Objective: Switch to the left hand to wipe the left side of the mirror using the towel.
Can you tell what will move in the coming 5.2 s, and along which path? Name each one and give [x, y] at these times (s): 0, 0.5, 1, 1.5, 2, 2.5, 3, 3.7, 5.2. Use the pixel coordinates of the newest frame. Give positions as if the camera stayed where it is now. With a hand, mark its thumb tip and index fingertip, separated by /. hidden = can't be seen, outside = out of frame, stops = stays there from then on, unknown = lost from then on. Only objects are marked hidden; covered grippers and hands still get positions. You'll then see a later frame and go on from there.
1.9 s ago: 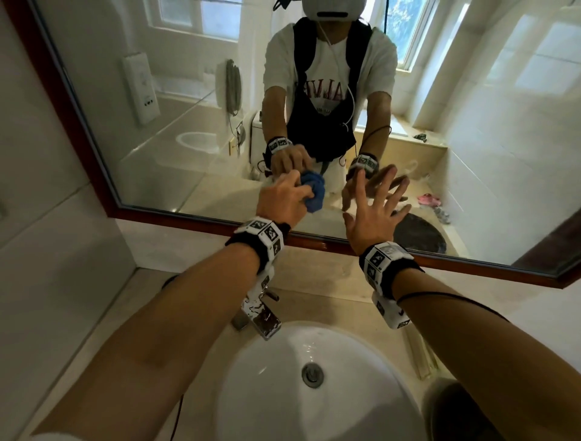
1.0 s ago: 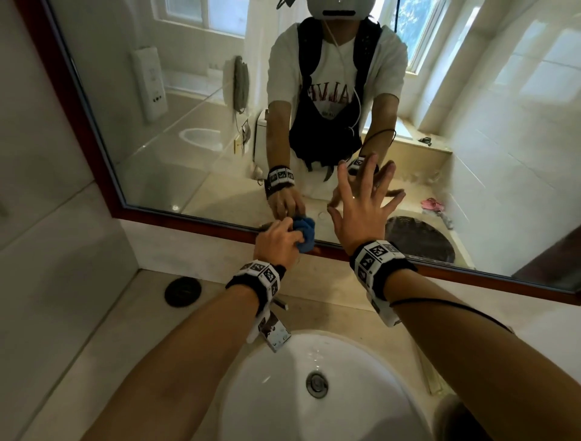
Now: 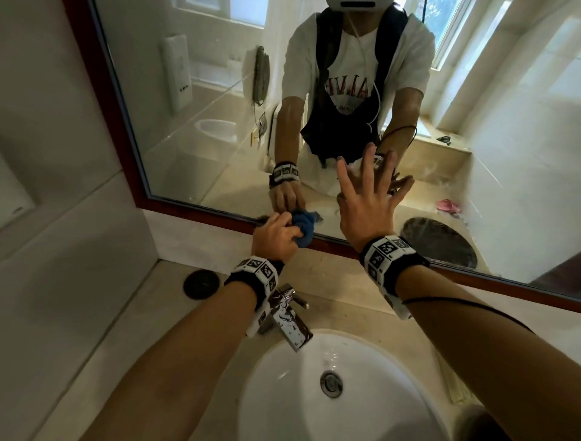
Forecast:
blue and pink towel: [302, 231] [303, 187] [284, 228] [283, 176] [279, 210] [274, 202] [267, 170] [248, 209] [188, 173]
left hand: [294, 239]/[297, 243] [291, 190]/[297, 192] [278, 232]/[280, 239] [272, 176]/[276, 181] [268, 217]/[273, 219] [263, 209]/[269, 210] [253, 172]/[259, 176] [237, 208]/[240, 215] [176, 177]/[179, 182]
right hand: [345, 200]/[343, 160] [345, 204]/[342, 165] [344, 211]/[340, 172] [343, 215]/[336, 175] [330, 225]/[331, 185] [331, 225]/[329, 185] [333, 230]/[325, 187] [295, 231]/[285, 192] [239, 195]/[222, 146]

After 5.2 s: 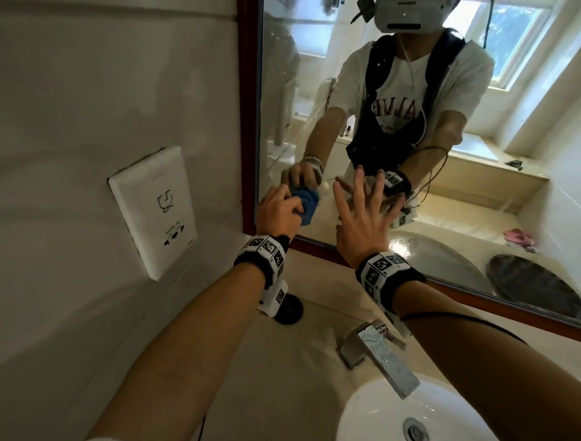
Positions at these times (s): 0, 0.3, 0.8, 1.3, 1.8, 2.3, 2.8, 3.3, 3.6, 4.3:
blue and pink towel: [304, 207] [292, 231] [291, 161] [289, 154] [291, 125] [315, 23] [324, 163] [356, 57] [342, 155] [370, 58]
left hand: [292, 210]/[296, 215] [278, 230]/[283, 238] [273, 163]/[280, 169] [267, 159]/[277, 162] [270, 125]/[279, 132] [287, 37]/[302, 14] [308, 167]/[314, 169] [329, 61]/[342, 61] [329, 156]/[333, 162] [349, 60]/[359, 64]
right hand: [348, 230]/[339, 184] [347, 226]/[337, 183] [351, 225]/[342, 176] [348, 168]/[349, 111] [348, 170]/[349, 113] [363, 139]/[385, 71] [366, 151]/[385, 90] [382, 164]/[398, 111] [381, 164]/[397, 113] [384, 166]/[395, 118]

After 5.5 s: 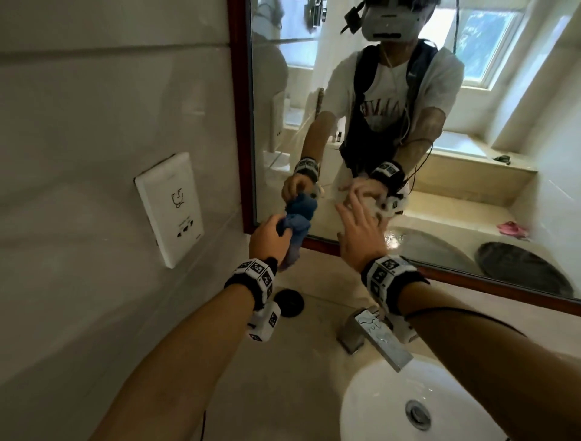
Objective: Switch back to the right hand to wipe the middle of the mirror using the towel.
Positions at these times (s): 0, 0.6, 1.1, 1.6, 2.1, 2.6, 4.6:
blue and pink towel: [294, 235] [300, 237] [312, 252] [316, 248] [277, 195] [278, 210] [329, 225]
left hand: [287, 228]/[285, 216] [278, 210]/[282, 219] [293, 241]/[296, 248] [310, 229]/[311, 230] [276, 205]/[265, 198] [302, 200]/[290, 185] [353, 222]/[334, 215]
right hand: [343, 234]/[340, 199] [310, 245]/[311, 245] [331, 231]/[322, 226] [323, 257]/[312, 222] [355, 261]/[351, 232] [387, 268]/[374, 251] [473, 239]/[530, 208]

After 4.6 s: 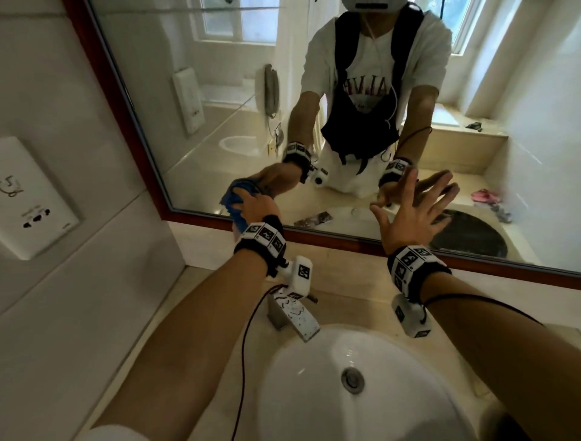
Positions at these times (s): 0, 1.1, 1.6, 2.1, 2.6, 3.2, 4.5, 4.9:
blue and pink towel: [237, 204] [298, 230] [353, 243] [337, 230] [278, 211] [345, 219] [461, 262] [399, 234]
left hand: [260, 199]/[244, 194] [321, 222]/[300, 205] [385, 234]/[358, 218] [367, 229]/[339, 214] [302, 203]/[278, 185] [378, 214]/[354, 189] [497, 264]/[472, 235] [431, 227]/[403, 203]
right hand: [371, 206]/[417, 169] [414, 220]/[432, 175] [442, 223]/[451, 178] [455, 225]/[456, 183] [456, 224]/[458, 182] [498, 221]/[519, 170] [578, 229]/outside [580, 229]/outside

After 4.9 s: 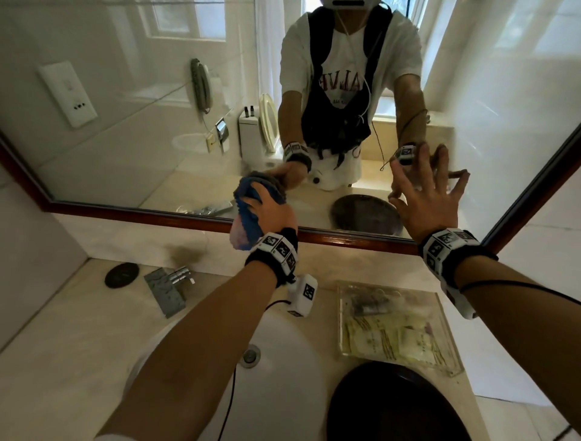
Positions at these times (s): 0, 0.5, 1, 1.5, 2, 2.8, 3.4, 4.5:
blue and pink towel: [249, 211] [252, 207] [266, 202] [324, 202] [391, 212] [410, 247] [316, 233] [226, 220]
left hand: [277, 204]/[252, 182] [281, 206]/[268, 175] [300, 211]/[296, 181] [356, 224]/[368, 188] [418, 240]/[437, 208] [422, 260]/[421, 258] [331, 241]/[327, 237] [225, 224]/[234, 225]
right hand: [393, 198]/[397, 159] [399, 204]/[397, 161] [399, 207]/[398, 163] [454, 210]/[473, 161] [510, 228]/[495, 177] [463, 267]/[445, 239] [375, 243]/[362, 200] [296, 233]/[280, 191]

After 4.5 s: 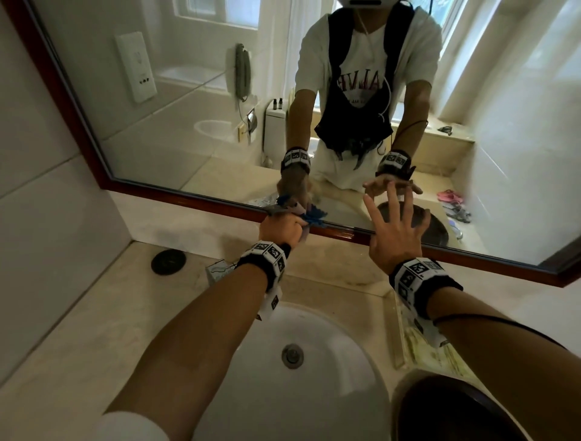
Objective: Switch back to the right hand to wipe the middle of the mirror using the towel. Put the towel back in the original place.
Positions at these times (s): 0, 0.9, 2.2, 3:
blue and pink towel: [300, 218] [342, 199] [389, 245] [476, 391]
left hand: [300, 223]/[306, 224] [320, 198]/[343, 173] [390, 256]/[384, 235] [473, 399]/[458, 350]
right hand: [377, 239]/[369, 195] [371, 229]/[396, 195] [409, 251]/[416, 225] [496, 405]/[495, 373]

